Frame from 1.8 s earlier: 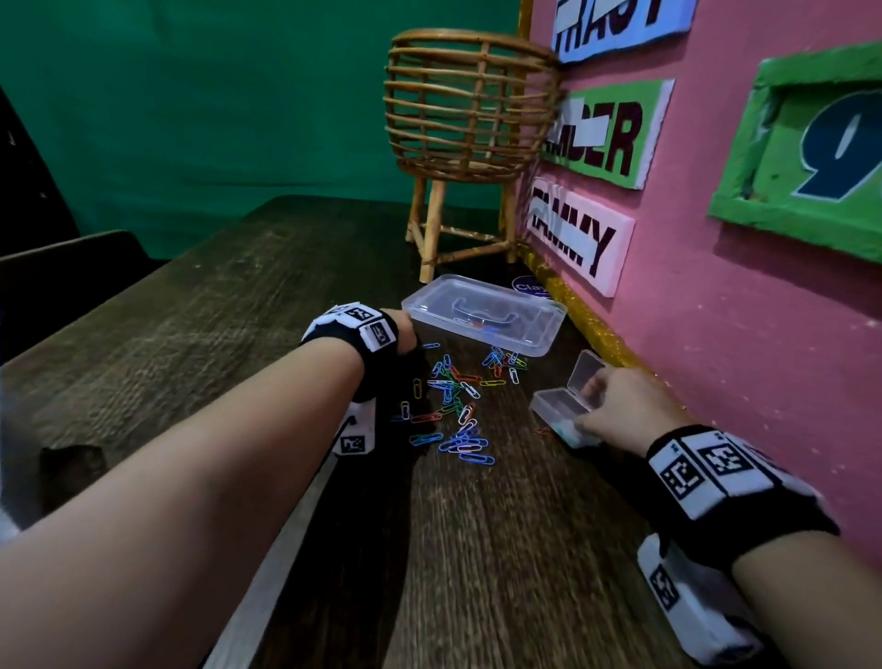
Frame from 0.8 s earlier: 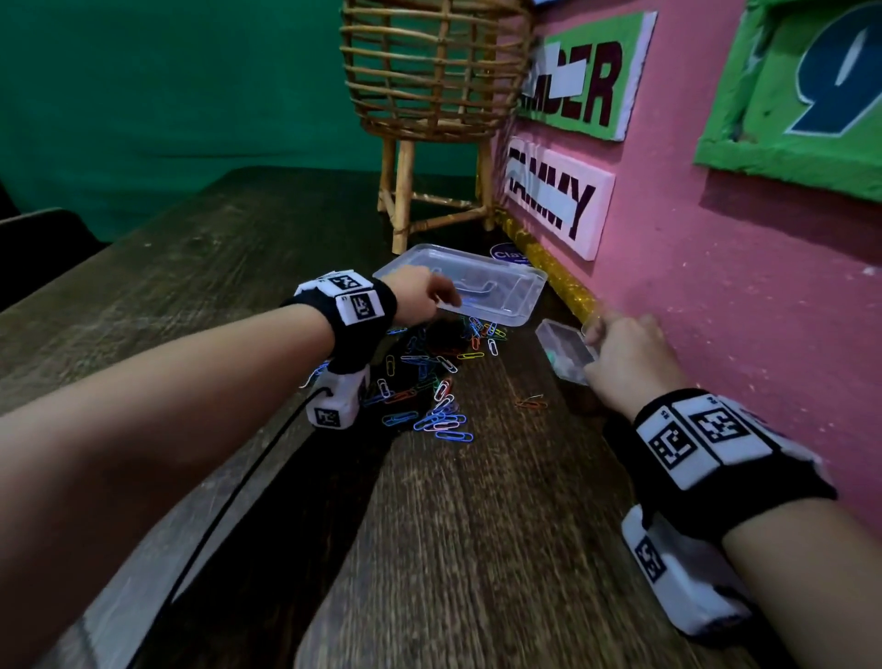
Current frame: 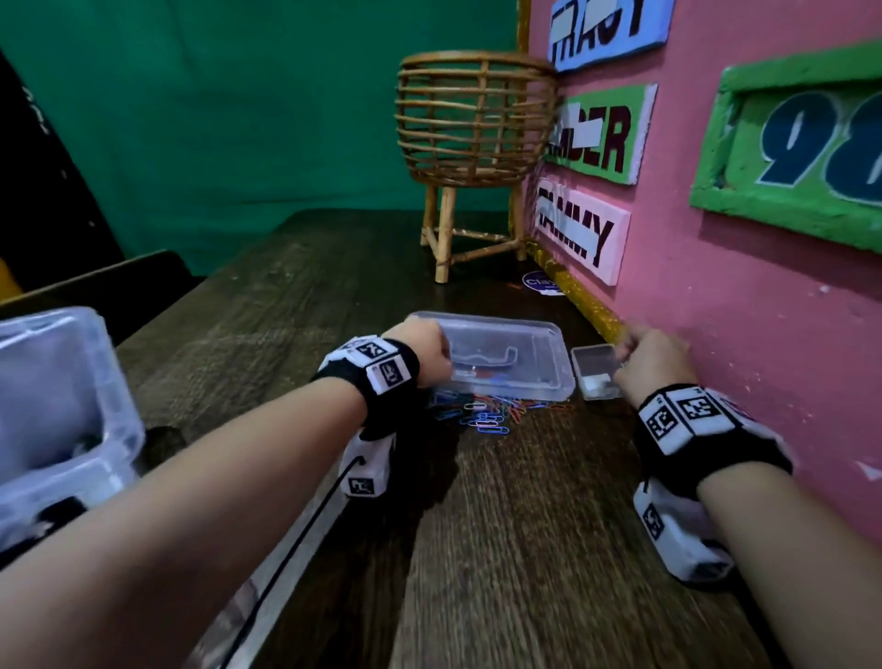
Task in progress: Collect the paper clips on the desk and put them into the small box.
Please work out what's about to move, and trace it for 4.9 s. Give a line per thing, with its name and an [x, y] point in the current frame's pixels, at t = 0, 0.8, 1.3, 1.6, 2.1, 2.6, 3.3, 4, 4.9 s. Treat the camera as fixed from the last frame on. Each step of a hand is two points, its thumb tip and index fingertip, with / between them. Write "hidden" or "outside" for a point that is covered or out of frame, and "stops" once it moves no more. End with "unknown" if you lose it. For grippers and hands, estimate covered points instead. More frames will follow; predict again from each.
clear plastic lid with handle: [489, 356] [452, 287] [461, 227] [410, 269] [330, 333] stops
small clear hinged box: [599, 371] [601, 393] [596, 379] [594, 384] [589, 372] [503, 369] [414, 329] [518, 345] [551, 364]
bunch of colourful paper clips: [478, 411] [478, 411] [478, 411] [478, 411] [478, 411] [478, 411] [478, 411] [478, 411] [493, 456]
left hand: [443, 359]/[436, 362] [389, 188]/[381, 184] [372, 168]/[365, 154] unknown
right hand: [624, 370]/[613, 360] [630, 385]/[618, 364] [627, 381]/[639, 359] [629, 387]/[621, 352] [615, 386]/[641, 350] [514, 378]/[510, 343] [514, 390]/[554, 365] [529, 342]/[514, 330] [575, 375]/[565, 337]

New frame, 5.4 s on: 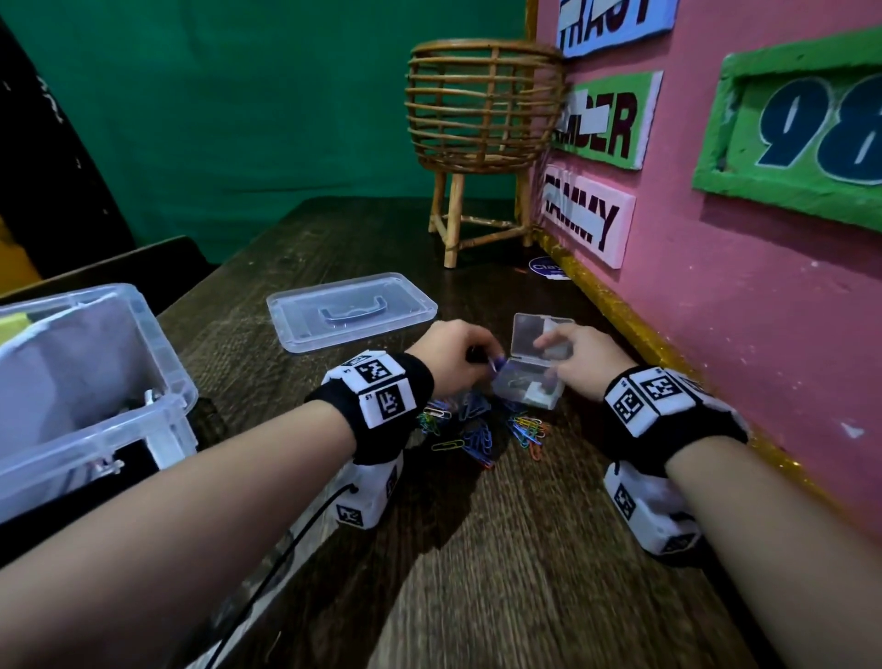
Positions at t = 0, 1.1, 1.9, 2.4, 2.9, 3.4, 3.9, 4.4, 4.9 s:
small clear hinged box: [532, 367] [529, 355] [556, 338] [544, 335] [536, 346] [536, 343] [532, 347] [551, 342] [536, 352]
left hand: [492, 368]/[499, 358] [500, 357]/[533, 361] [535, 405]/[541, 394] [519, 349]/[498, 329] [499, 323]/[497, 320] [491, 327]/[487, 318] [515, 340]/[532, 330] [502, 376]/[516, 370] [495, 424]/[498, 378]
right hand: [551, 372]/[532, 347] [541, 361]/[524, 333] [586, 343]/[579, 312] [571, 339]/[553, 309] [557, 348]/[541, 320] [559, 346]/[541, 319] [549, 348]/[528, 324] [577, 339]/[570, 314] [554, 351]/[549, 324]

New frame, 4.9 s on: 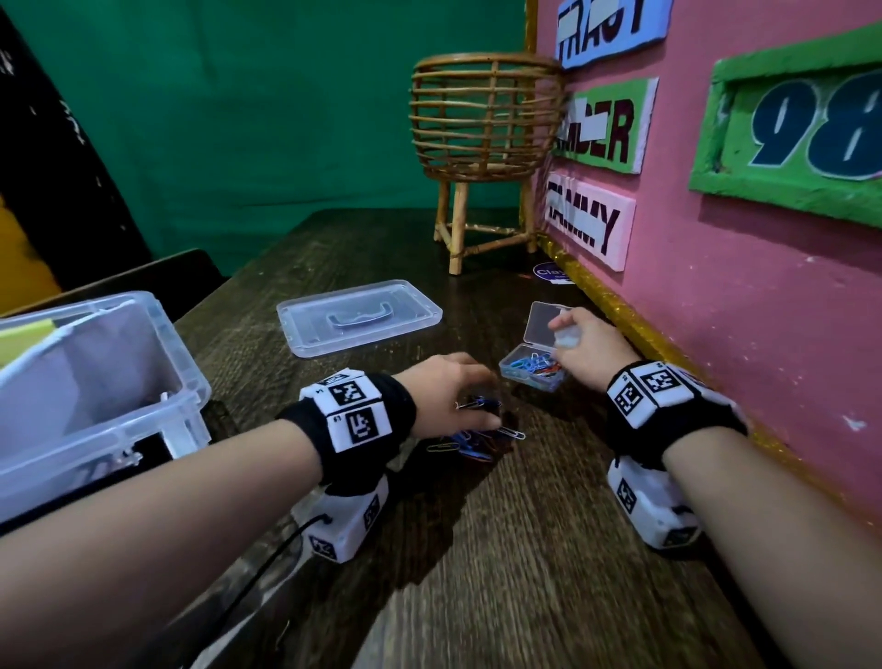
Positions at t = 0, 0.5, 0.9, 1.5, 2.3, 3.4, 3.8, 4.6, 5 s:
small clear hinged box: [539, 353] [540, 354] [524, 357] [532, 356] [527, 351] [529, 354] [530, 353] [515, 382] [510, 392]
bunch of colourful paper clips: [473, 435] [469, 427] [464, 432] [464, 432] [521, 367] [521, 369] [523, 369] [511, 410] [511, 410]
left hand: [498, 423]/[501, 379] [448, 418]/[463, 405] [473, 349]/[486, 339] [512, 355]/[526, 354] [490, 452]/[520, 434] [493, 440]/[495, 435] [494, 401]/[490, 395] [434, 436]/[443, 422] [473, 384]/[476, 375]
right hand: [556, 351]/[551, 325] [562, 349]/[549, 324] [540, 357]/[525, 330] [539, 353]/[524, 327] [546, 344]/[533, 322] [552, 348]/[533, 327] [552, 348]/[532, 326] [527, 383]/[507, 356] [525, 392]/[496, 365]

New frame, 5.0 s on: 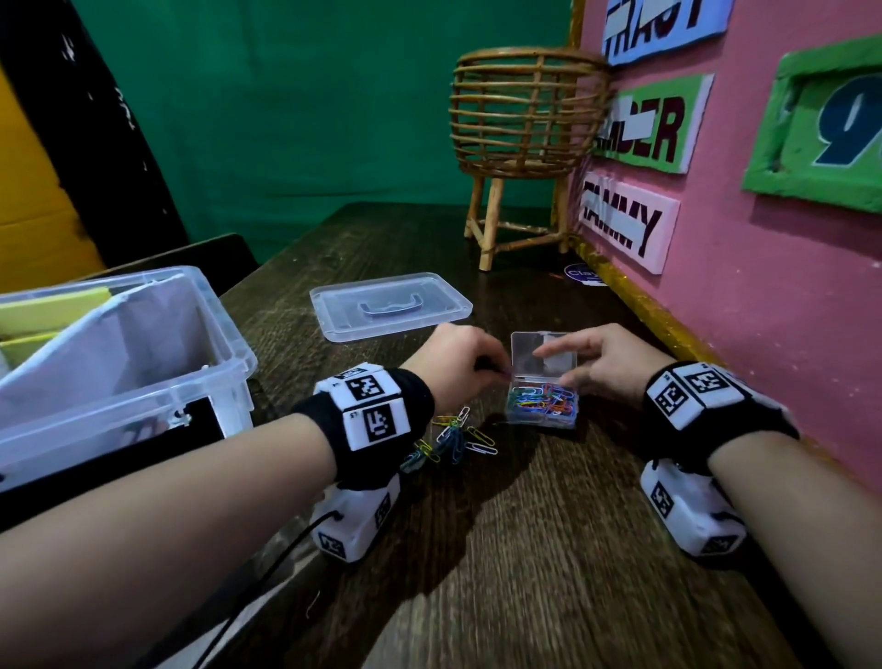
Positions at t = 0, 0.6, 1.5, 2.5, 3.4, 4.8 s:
small clear hinged box: [542, 388] [544, 398] [541, 387] [553, 386] [551, 395] [552, 407]
left hand: [506, 376]/[509, 367] [522, 391]/[534, 391] [474, 385]/[480, 386] [469, 410]/[479, 409] [546, 369]/[558, 371] [457, 466]/[474, 448]
right hand: [557, 388]/[530, 359] [552, 394]/[549, 391] [575, 386]/[545, 374] [587, 385]/[549, 368] [584, 389]/[546, 369] [585, 409]/[553, 394]

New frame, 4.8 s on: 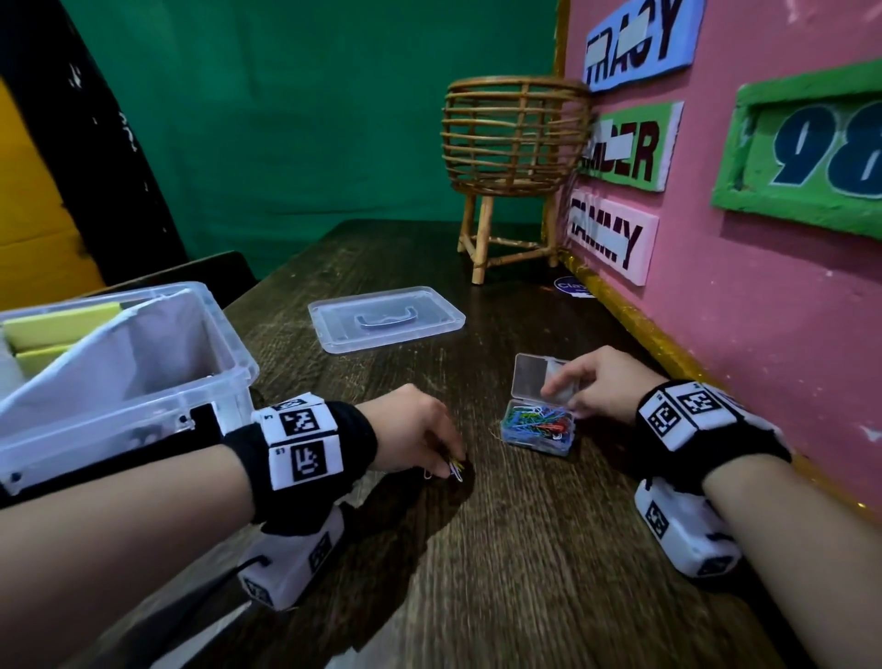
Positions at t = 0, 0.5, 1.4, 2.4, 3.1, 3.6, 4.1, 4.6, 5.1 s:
left hand: [451, 468]/[467, 451] [463, 458]/[461, 450] [427, 496]/[439, 465] [392, 470]/[427, 444] [421, 493]/[417, 455] [395, 472]/[385, 481] [453, 516]/[455, 472] [444, 487]/[444, 482] [458, 512]/[472, 490]

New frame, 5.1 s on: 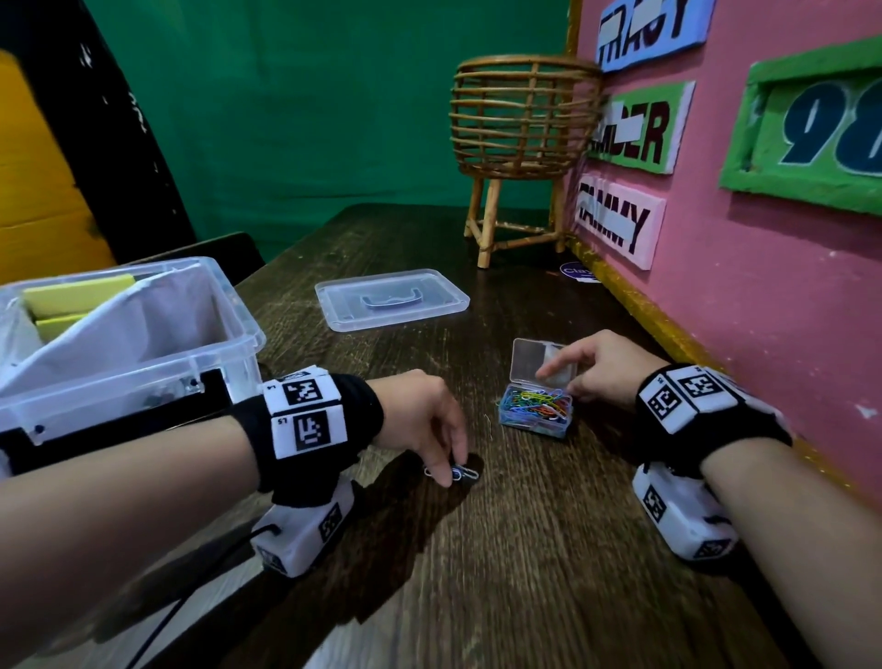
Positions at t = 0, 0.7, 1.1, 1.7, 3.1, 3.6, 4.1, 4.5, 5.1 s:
small clear hinged box: [537, 395] [538, 395] [542, 398] [601, 339] [574, 340] [545, 426] [538, 427] [540, 426] [532, 439]
left hand: [457, 480]/[471, 460] [493, 419]/[494, 408] [548, 370]/[553, 368] [543, 296]/[546, 288] [548, 308]/[547, 300] [541, 407]/[558, 404] [493, 424]/[508, 417] [517, 378]/[520, 373] [526, 430]/[522, 408]
right hand: [568, 396]/[534, 380] [566, 378]/[539, 370] [577, 376]/[545, 365] [616, 318]/[602, 314] [590, 317]/[577, 316] [577, 405]/[554, 391] [564, 427]/[534, 412] [565, 369]/[555, 355] [538, 454]/[533, 412]

